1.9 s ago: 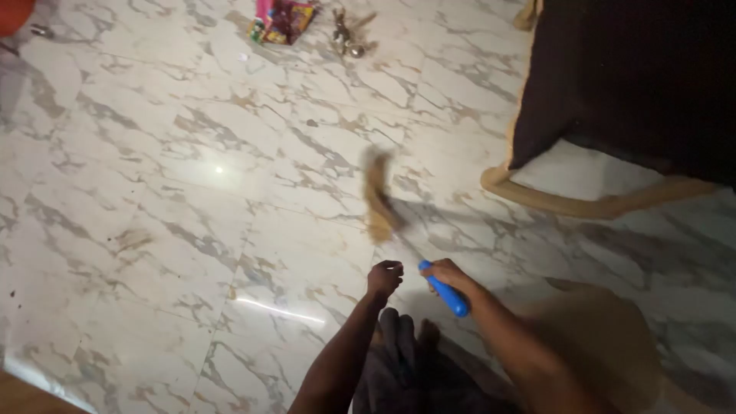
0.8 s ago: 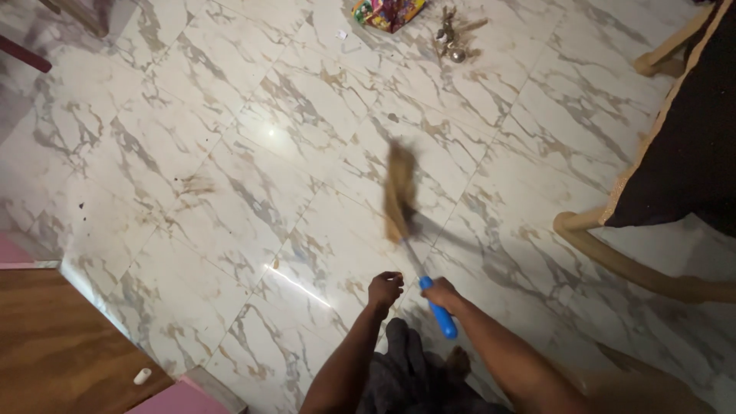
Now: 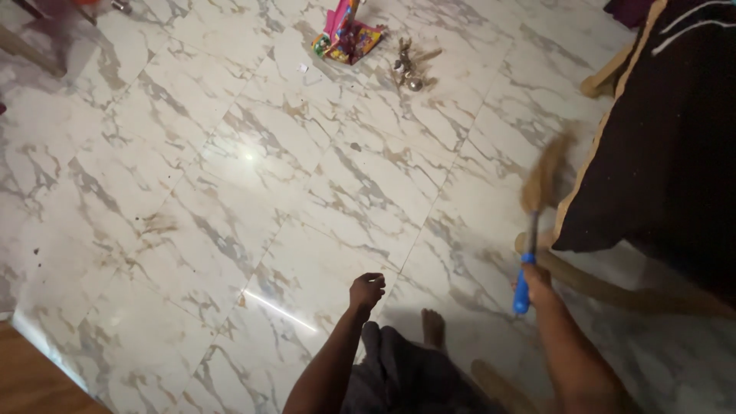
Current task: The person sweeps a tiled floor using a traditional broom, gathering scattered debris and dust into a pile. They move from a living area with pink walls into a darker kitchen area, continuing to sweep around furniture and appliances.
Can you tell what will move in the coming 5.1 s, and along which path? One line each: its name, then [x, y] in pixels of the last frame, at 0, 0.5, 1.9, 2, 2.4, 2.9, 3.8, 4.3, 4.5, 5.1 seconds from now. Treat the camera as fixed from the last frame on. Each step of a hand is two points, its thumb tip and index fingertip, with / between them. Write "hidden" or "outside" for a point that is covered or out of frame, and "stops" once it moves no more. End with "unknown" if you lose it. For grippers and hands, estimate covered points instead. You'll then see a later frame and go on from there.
grass broom with blue handle: [535, 214] [444, 197] [299, 249] [321, 245] [428, 313] [296, 326] [380, 264] [294, 265] [360, 193] [487, 152]
left hand: [382, 278]/[382, 276] [396, 270]/[395, 270] [315, 357]/[317, 354] [313, 361]/[316, 357] [319, 368]/[322, 365] [307, 395]/[309, 394] [317, 365]/[319, 362] [323, 328]/[327, 325] [342, 284]/[343, 283] [383, 220]/[380, 220]
right hand: [521, 257]/[520, 261] [456, 238]/[459, 244] [345, 296]/[350, 295] [360, 300]/[363, 297] [392, 328]/[401, 324] [303, 384]/[310, 382] [388, 308]/[396, 310] [356, 307]/[358, 295] [406, 258]/[409, 249] [487, 180]/[493, 185]

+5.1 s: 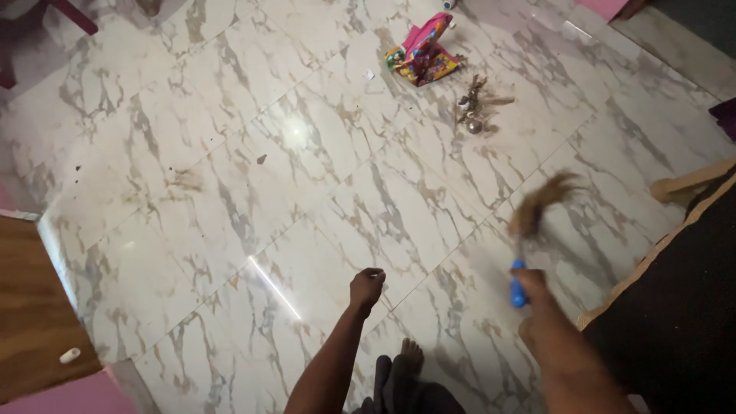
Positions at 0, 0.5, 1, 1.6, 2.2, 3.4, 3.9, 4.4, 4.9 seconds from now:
grass broom with blue handle: [519, 237] [407, 209] [559, 197] [471, 170] [423, 128] [541, 115] [424, 110] [421, 92] [459, 134]
small round steel object: [474, 125] [474, 125] [474, 125] [474, 125] [411, 37] [392, 80] stops
clump of brown dirt and debris: [471, 102] [471, 102] [471, 102] [471, 102] [471, 102] [471, 102] [385, 81] [320, 98] [320, 98]
left hand: [383, 274]/[381, 271] [416, 260]/[414, 259] [449, 230]/[448, 230] [423, 193]/[423, 196] [425, 174]/[425, 176] [480, 156]/[478, 159] [443, 167]/[442, 170] [423, 173]/[422, 176] [400, 191]/[400, 194]
right hand: [507, 266]/[513, 273] [435, 276]/[440, 268] [540, 269]/[551, 271] [467, 218]/[474, 222] [455, 201]/[461, 195] [542, 162]/[546, 166] [449, 154]/[449, 155] [458, 163]/[462, 150] [460, 188]/[464, 194]

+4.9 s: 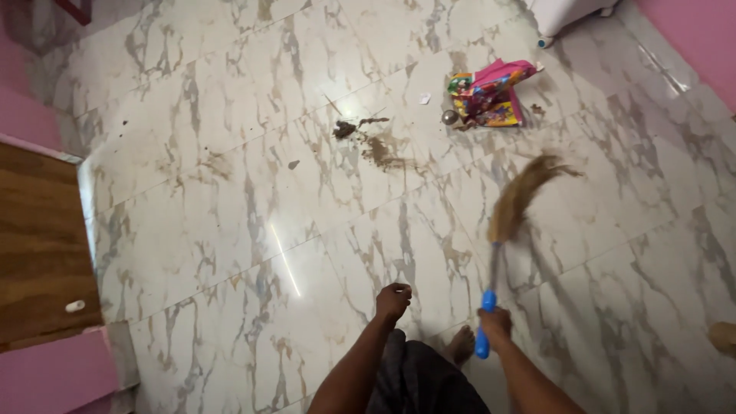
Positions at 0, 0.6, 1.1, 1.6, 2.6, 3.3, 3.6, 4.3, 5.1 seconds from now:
grass broom with blue handle: [497, 244] [396, 200] [609, 220] [690, 282] [481, 164] [697, 274] [590, 244] [657, 229] [713, 230]
pink multicolored cloth: [489, 97] [489, 97] [489, 97] [489, 97] [496, 36] [434, 39] stops
clump of brown dirt and debris: [359, 137] [341, 137] [336, 135] stops
left hand: [409, 290]/[409, 289] [402, 291]/[402, 290] [487, 278]/[485, 276] [518, 278]/[513, 276] [481, 276]/[478, 275] [510, 276]/[506, 275] [516, 276]/[511, 275] [578, 276]/[571, 275] [592, 205]/[586, 206]
right hand: [476, 307]/[479, 313] [423, 281]/[428, 274] [597, 329]/[604, 328] [655, 308]/[651, 318] [512, 241]/[516, 229] [651, 313]/[647, 326] [573, 315]/[576, 314] [648, 326]/[647, 324] [667, 276]/[665, 283]

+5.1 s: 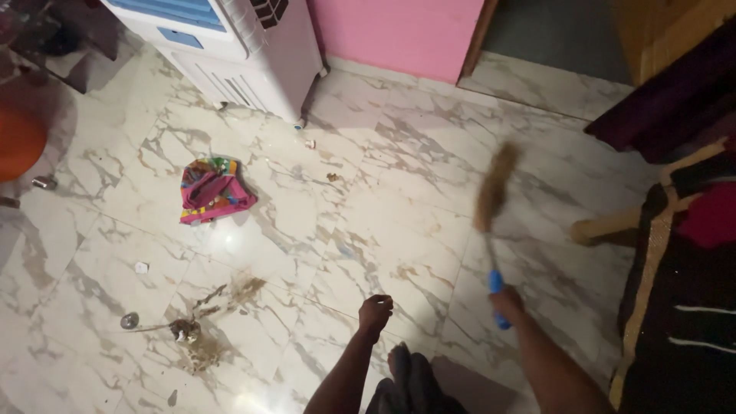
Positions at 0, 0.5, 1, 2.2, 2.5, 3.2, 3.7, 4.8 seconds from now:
grass broom with blue handle: [485, 232] [456, 202] [625, 199] [594, 156] [554, 141] [483, 136] [512, 138] [574, 140]
left hand: [390, 300]/[390, 298] [408, 276]/[408, 276] [463, 234]/[461, 234] [458, 227]/[455, 227] [451, 232]/[448, 234] [446, 231]/[444, 231] [458, 229]/[455, 230] [501, 223]/[496, 225]
right hand: [488, 294]/[492, 298] [485, 296]/[491, 281] [603, 226]/[599, 232] [571, 219]/[579, 219] [547, 173]/[548, 180] [545, 215]/[545, 198] [574, 194]/[570, 181] [585, 241]/[592, 227]

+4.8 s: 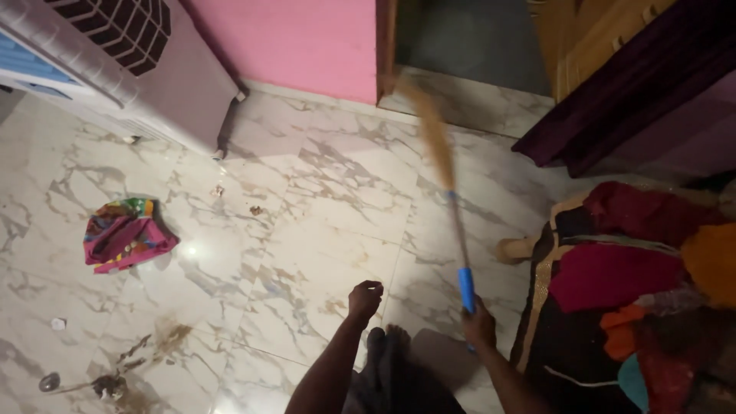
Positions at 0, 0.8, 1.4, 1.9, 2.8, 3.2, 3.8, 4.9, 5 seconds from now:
grass broom with blue handle: [451, 194] [448, 202] [338, 215] [379, 213] [552, 138] [486, 98] [526, 50] [447, 118] [437, 133]
left hand: [381, 288]/[380, 286] [352, 299]/[351, 297] [351, 286]/[350, 283] [388, 261]/[389, 260] [396, 181]/[396, 183] [444, 151]/[443, 152] [403, 177]/[401, 179] [419, 186]/[417, 187] [417, 191]/[415, 191]
right hand: [461, 303]/[470, 287] [443, 254]/[451, 259] [402, 290]/[403, 277] [443, 281]/[439, 269] [534, 164]/[539, 172] [509, 174]/[512, 175] [515, 77]/[519, 82] [503, 171]/[498, 159] [492, 191]/[487, 174]

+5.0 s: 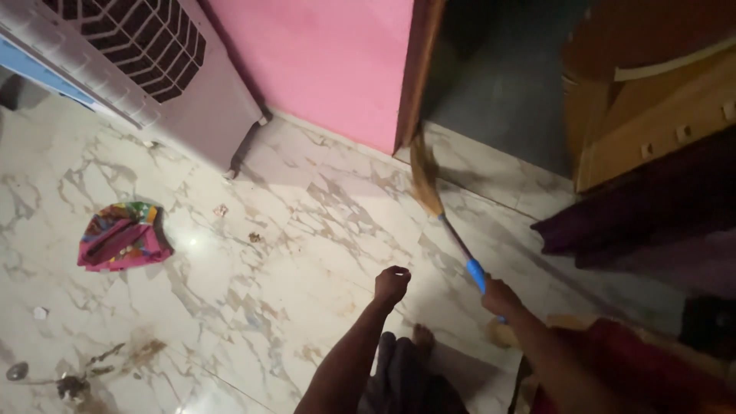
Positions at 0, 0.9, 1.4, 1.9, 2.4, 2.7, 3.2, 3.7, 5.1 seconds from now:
grass broom with blue handle: [442, 216] [439, 261] [416, 268] [337, 307] [317, 279] [344, 310] [230, 341] [314, 316] [231, 400]
left hand: [408, 275]/[407, 273] [345, 336]/[346, 332] [341, 342]/[341, 338] [332, 364]/[332, 361] [320, 371]/[321, 368] [312, 383]/[315, 378] [274, 413]/[277, 409] [289, 411]/[291, 406] outside
right hand: [486, 292]/[485, 270] [447, 333]/[455, 320] [454, 381]/[462, 355] [376, 375]/[379, 373] [376, 357]/[378, 342] [369, 367]/[377, 370] [284, 372]/[289, 372] [357, 375]/[364, 374] outside

